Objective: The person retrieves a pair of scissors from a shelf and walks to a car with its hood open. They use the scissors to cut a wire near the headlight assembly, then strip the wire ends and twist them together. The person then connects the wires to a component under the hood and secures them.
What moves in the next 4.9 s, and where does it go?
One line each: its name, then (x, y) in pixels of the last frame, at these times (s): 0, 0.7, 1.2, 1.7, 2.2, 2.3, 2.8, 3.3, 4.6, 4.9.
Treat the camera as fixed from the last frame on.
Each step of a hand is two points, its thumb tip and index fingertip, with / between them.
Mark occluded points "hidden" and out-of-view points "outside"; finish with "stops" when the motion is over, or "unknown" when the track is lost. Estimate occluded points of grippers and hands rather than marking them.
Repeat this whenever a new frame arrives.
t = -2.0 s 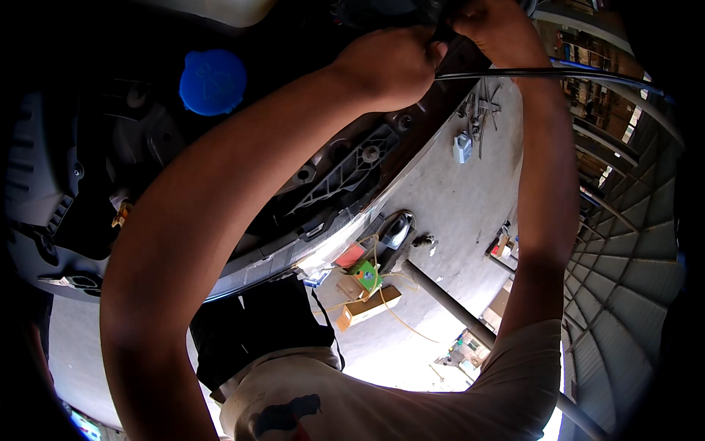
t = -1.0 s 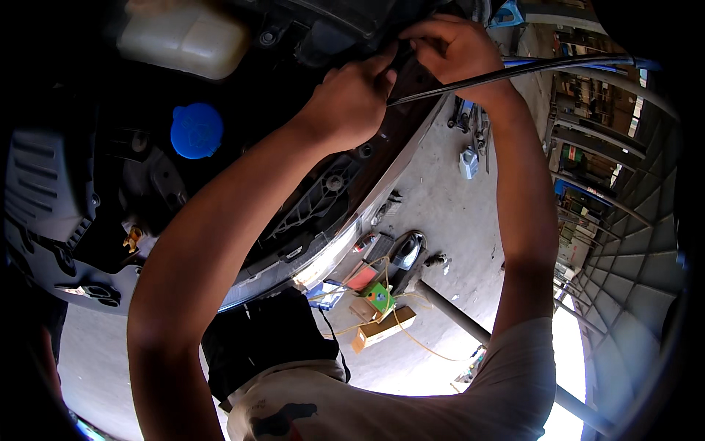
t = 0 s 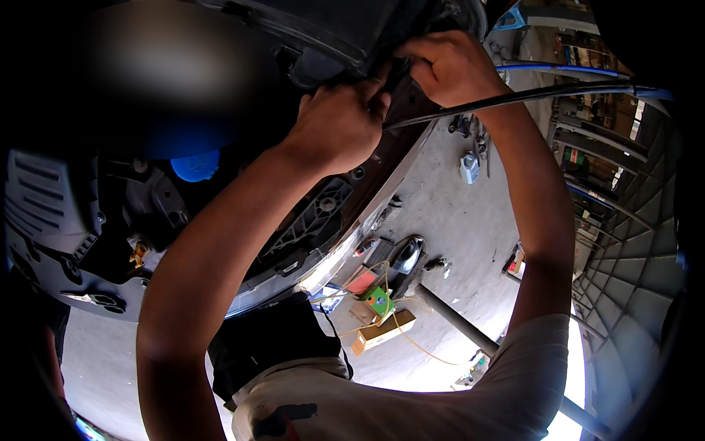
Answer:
black electrical cable: (394, 73) (377, 86) (374, 88) (374, 88) (374, 87) (372, 87) (382, 81) (400, 63) (340, 126) (345, 128)
left hand: (384, 96)/(384, 68) (370, 102)/(370, 103) (367, 106)/(362, 107) (364, 107)/(355, 109) (365, 104)/(361, 103) (364, 106)/(360, 107) (367, 104)/(367, 86) (390, 92)/(385, 64) (303, 162)/(310, 163) (317, 154)/(318, 160)
right hand: (417, 61)/(404, 51) (405, 70)/(396, 63) (389, 64)/(393, 59) (391, 64)/(394, 57) (393, 64)/(396, 59) (394, 64)/(397, 59) (406, 71)/(401, 59) (454, 92)/(447, 80) (462, 101)/(453, 92) (464, 104)/(455, 96)

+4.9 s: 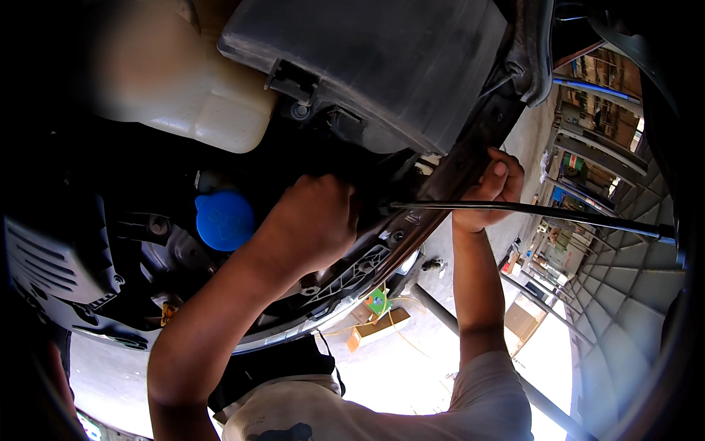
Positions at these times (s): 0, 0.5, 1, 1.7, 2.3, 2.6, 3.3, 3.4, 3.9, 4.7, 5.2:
black electrical cable: (380, 179) (386, 171) (391, 171) (387, 164) (379, 183) hidden hidden hidden hidden hidden hidden
left hand: (350, 207)/(350, 209) (356, 196)/(364, 187) (372, 182)/(371, 180) (347, 186)/(352, 179) (340, 218)/(337, 217) (343, 222)/(338, 234) (283, 354)/(296, 343) (274, 355)/(283, 347) (269, 342)/(270, 340) (288, 356)/(286, 355) (286, 366)/(281, 362)
right hand: (502, 166)/(492, 151) (501, 163)/(489, 149) (501, 163)/(488, 148) (503, 162)/(489, 145) (508, 165)/(490, 148) (509, 168)/(492, 150) (497, 176)/(499, 159) (506, 179)/(500, 161) (490, 192)/(492, 186) (371, 224)/(384, 227) (354, 227)/(355, 222)

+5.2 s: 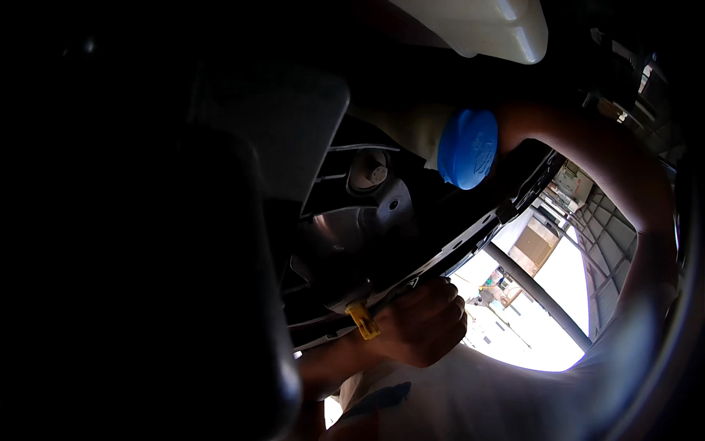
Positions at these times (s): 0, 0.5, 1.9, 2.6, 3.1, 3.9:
left hand: (460, 313)/(460, 311) (452, 324)/(455, 310) stops
right hand: (489, 147)/(479, 143) (501, 130)/(488, 120) (502, 124)/(508, 130) (524, 151)/(516, 137) (540, 141)/(534, 126) (549, 108)/(546, 102)

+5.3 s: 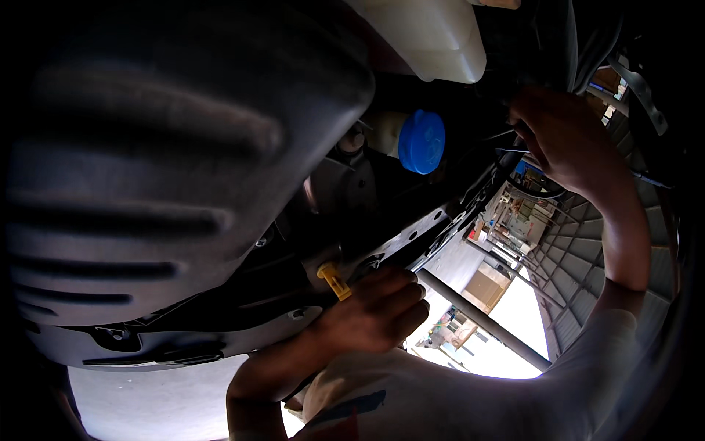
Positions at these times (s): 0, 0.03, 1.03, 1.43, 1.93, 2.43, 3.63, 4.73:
black electrical cable: (535, 194) (535, 198) (542, 195) (543, 191) (537, 197) (538, 195) (539, 202) (512, 208)
left hand: (409, 310)/(416, 305) (405, 311)/(413, 306) (488, 162)/(480, 148) (474, 140)/(469, 131) (472, 143)/(468, 132) (477, 143)/(467, 127) (488, 141)/(479, 127) (347, 315)/(371, 289)
right hand: (531, 131)/(511, 114) (531, 131)/(511, 114) (552, 139)/(534, 124) (538, 137)/(520, 123) (529, 147)/(514, 134) (525, 145)/(512, 132) (516, 149)/(508, 138) (478, 138)/(468, 122)

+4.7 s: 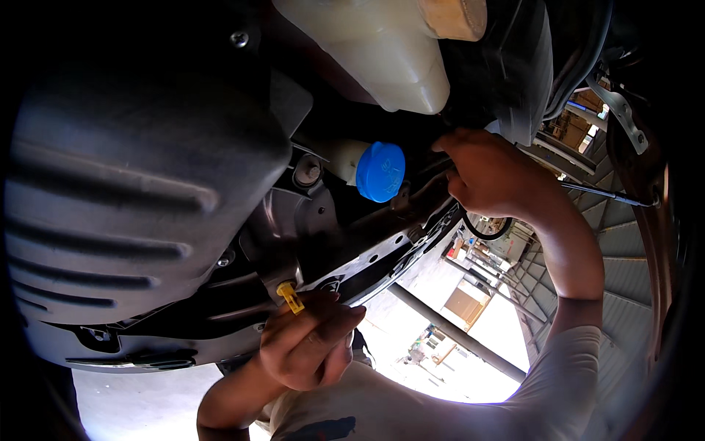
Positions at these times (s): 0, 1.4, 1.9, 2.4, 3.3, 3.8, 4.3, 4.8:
black electrical cable: (483, 236) hidden (445, 196) (439, 190) (437, 185) (436, 181) (443, 195) hidden
left hand: (333, 331)/(353, 309) (339, 343)/(349, 333) (339, 344)/(359, 329) (335, 344)/(359, 330) (335, 354)/(353, 340) (337, 360)/(357, 345) (335, 358)/(354, 347) (338, 359)/(359, 340)
right hand: (454, 173)/(445, 157) (383, 172)/(374, 150) (394, 183)/(402, 177) (384, 160)/(382, 146) (433, 155)/(429, 155) (382, 180)/(391, 166) (410, 171)/(411, 167) (382, 172)/(370, 150)

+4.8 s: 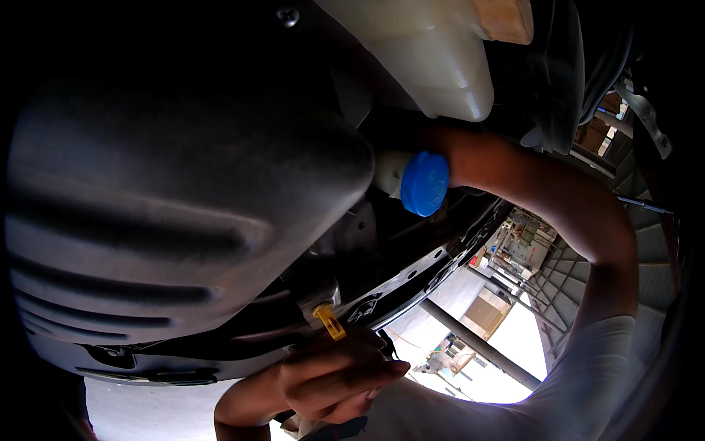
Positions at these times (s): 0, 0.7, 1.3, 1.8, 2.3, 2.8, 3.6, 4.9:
left hand: (371, 379)/(396, 360) (372, 381)/(389, 373) (372, 383)/(379, 370) (364, 382)/(374, 369) (364, 383)/(374, 374) (364, 385)/(377, 379) (362, 379)/(375, 369) (332, 384)/(319, 360)
right hand: (415, 180)/(402, 156) (425, 179)/(418, 156) (448, 182)/(439, 170) (443, 180)/(438, 171) (445, 199)/(431, 196) (406, 196)/(394, 194) unknown

